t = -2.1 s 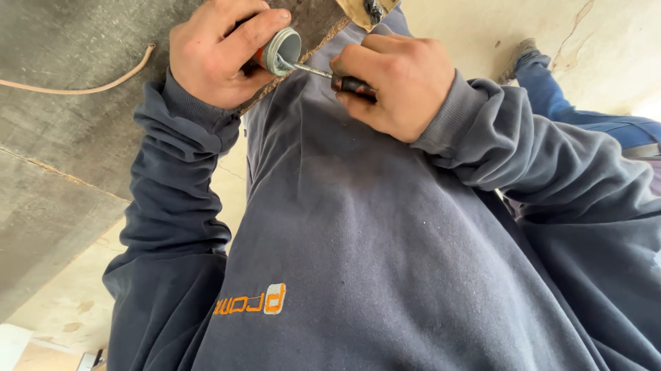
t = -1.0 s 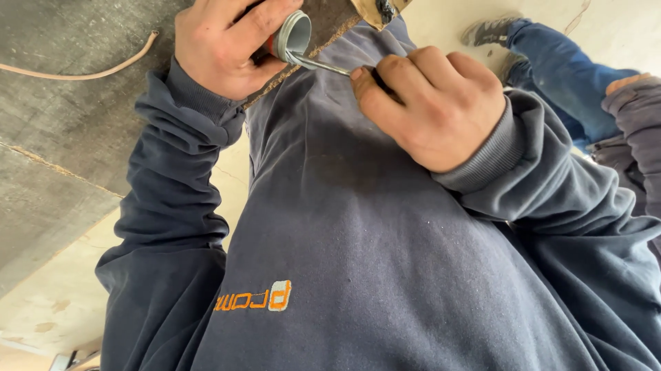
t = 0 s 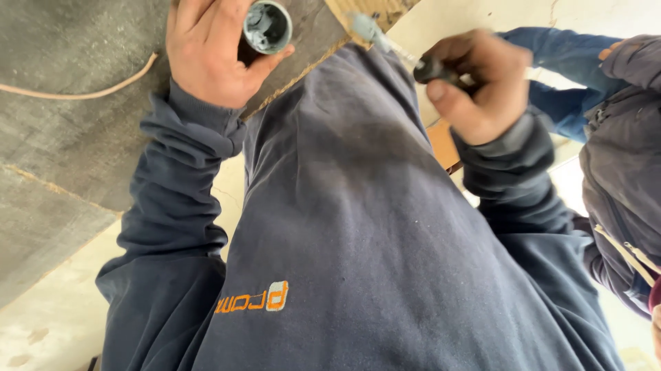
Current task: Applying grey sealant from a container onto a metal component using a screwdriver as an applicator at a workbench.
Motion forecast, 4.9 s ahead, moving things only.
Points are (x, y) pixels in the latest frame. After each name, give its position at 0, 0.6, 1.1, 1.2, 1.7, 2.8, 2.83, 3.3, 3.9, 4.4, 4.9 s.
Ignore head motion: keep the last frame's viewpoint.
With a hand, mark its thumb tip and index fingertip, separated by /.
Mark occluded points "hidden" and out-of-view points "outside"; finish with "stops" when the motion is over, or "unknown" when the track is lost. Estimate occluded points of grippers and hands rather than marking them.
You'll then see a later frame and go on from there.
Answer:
small sealant jar with red label: (264, 29) outside stops
black-handled screwdriver: (421, 68) (367, 74) (402, 117) (403, 127) (391, 179) (389, 102) (390, 96) (383, 53) (368, 25) (356, 25) (354, 24)
left hand: (275, 52)/outside (258, 117)/(272, 103) (248, 98)/(258, 87) (256, 96)/(264, 88) (267, 93)/(267, 89) (283, 82)/(301, 53) (286, 81)/(305, 51) (308, 71)/(334, 23) (319, 64)/(357, 26) (307, 60)/(339, 28) (303, 57)/(330, 17)
right hand: (433, 85)/(439, 63) (360, 101)/(375, 76) (393, 137)/(402, 114) (394, 147)/(403, 125) (386, 194)/(389, 174) (397, 118)/(379, 100) (396, 114)/(375, 96) (377, 75)/(377, 54) (356, 39)/(378, 33) (341, 35)/(359, 21) (347, 31)/(355, 29)

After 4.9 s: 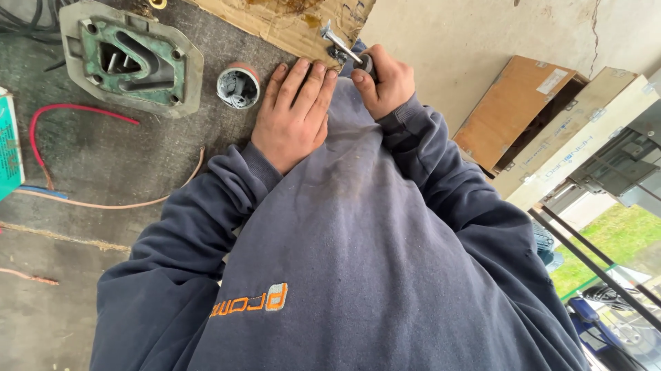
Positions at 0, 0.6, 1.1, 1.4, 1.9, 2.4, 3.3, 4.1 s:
black-handled screwdriver: (357, 59) (368, 68) (372, 68) (364, 63) (374, 66) (376, 72) (385, 72) (376, 65)
right hand: (352, 70)/(362, 60) (361, 75)/(376, 72) (382, 67)/(375, 81) (377, 58)/(368, 77) (385, 61)/(374, 79) (373, 78)/(381, 72) (379, 78)/(391, 60) (393, 60)/(369, 77)

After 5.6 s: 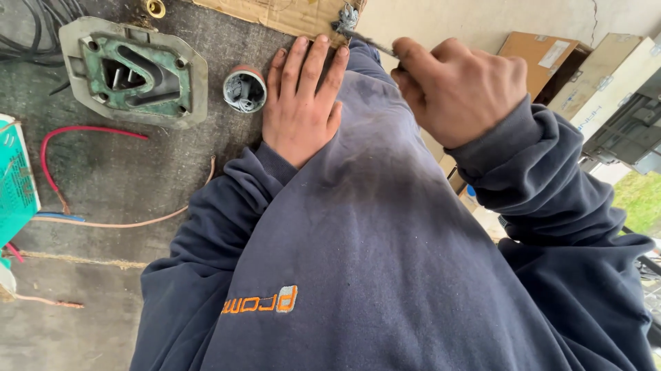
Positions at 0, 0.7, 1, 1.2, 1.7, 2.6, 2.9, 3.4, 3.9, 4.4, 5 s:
black-handled screwdriver: (398, 56) (397, 58) (387, 53) (384, 55) (368, 59) (371, 56) (388, 43) (377, 40) (366, 38) (387, 49) (381, 58)
left hand: (336, 100)/(344, 48) (335, 103)/(341, 53) (333, 105)/(340, 53) (333, 106)/(339, 54) (333, 104)/(336, 54) (331, 101)/(336, 52) (331, 101)/(336, 52) (331, 101)/(336, 53) (331, 102)/(337, 56) (334, 107)/(341, 57) (331, 107)/(341, 63)
right hand: (398, 69)/(405, 49) (393, 74)/(404, 55) (385, 63)/(401, 46) (387, 68)/(398, 50) (370, 70)/(381, 50) (378, 67)/(383, 47) (384, 57)/(394, 39) (378, 54)/(382, 29) (369, 55)/(370, 29) (394, 68)/(390, 45) (382, 64)/(375, 57)

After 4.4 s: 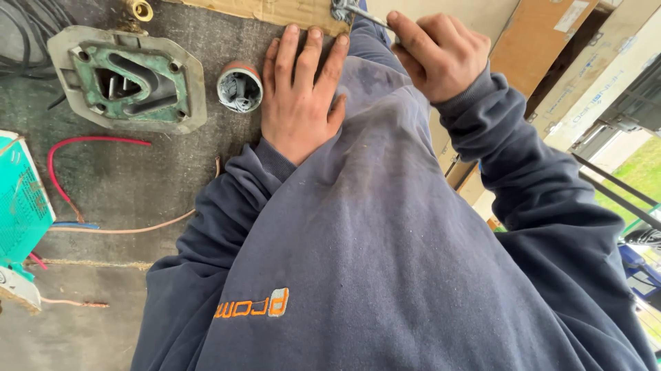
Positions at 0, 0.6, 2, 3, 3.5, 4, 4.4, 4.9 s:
black-handled screwdriver: (391, 29) (386, 38) (395, 65) (387, 54) (396, 37) (388, 47) (396, 40) (394, 46)
right hand: (400, 48)/(395, 23) (387, 45)/(379, 37) (400, 72)/(388, 69) (383, 78)/(389, 43) (398, 62)/(381, 16) (399, 69)/(376, 26) (401, 62)/(381, 19) (399, 64)/(380, 26)

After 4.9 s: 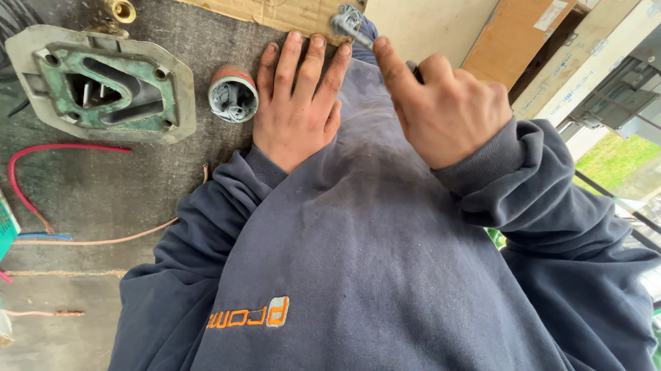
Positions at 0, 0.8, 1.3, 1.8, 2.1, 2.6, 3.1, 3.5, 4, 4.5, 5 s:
black-handled screwdriver: (397, 61) (411, 47) (400, 43) (398, 49) (409, 53) (404, 46) (393, 46) (394, 49) (388, 56) (401, 53) (403, 50)
right hand: (401, 79)/(384, 40) (411, 68)/(396, 26) (400, 67)/(388, 29) (395, 72)/(383, 30) (404, 71)/(391, 31) (402, 68)/(391, 30) (389, 68)/(382, 29) (388, 72)/(382, 32) (392, 76)/(381, 35) (403, 73)/(393, 36) (406, 72)/(396, 36)

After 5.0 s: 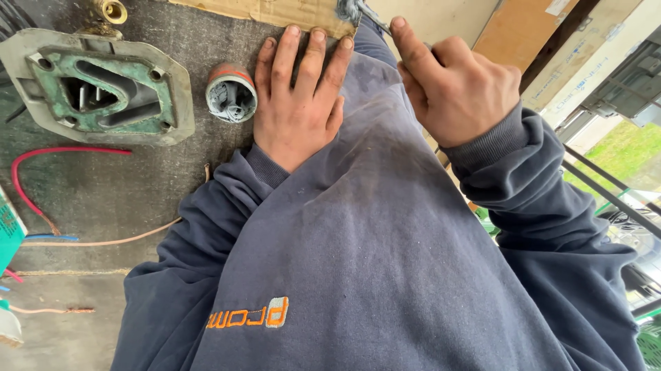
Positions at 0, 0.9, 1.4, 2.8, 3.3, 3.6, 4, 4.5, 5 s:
black-handled screwdriver: (407, 43) (407, 48) (402, 46) (395, 56) (433, 68) (385, 49) (394, 50) (396, 81) (397, 88)
left hand: (328, 90)/(343, 44) (329, 91)/(344, 45) (332, 90)/(346, 46) (331, 96)/(349, 51) stops
right hand: (410, 66)/(400, 29) (412, 73)/(401, 37) (400, 67)/(393, 31) (402, 63)/(387, 40) (432, 81)/(424, 51) (378, 67)/(381, 34) (385, 54)/(392, 26) (398, 95)/(391, 65) (393, 100)/(393, 68)

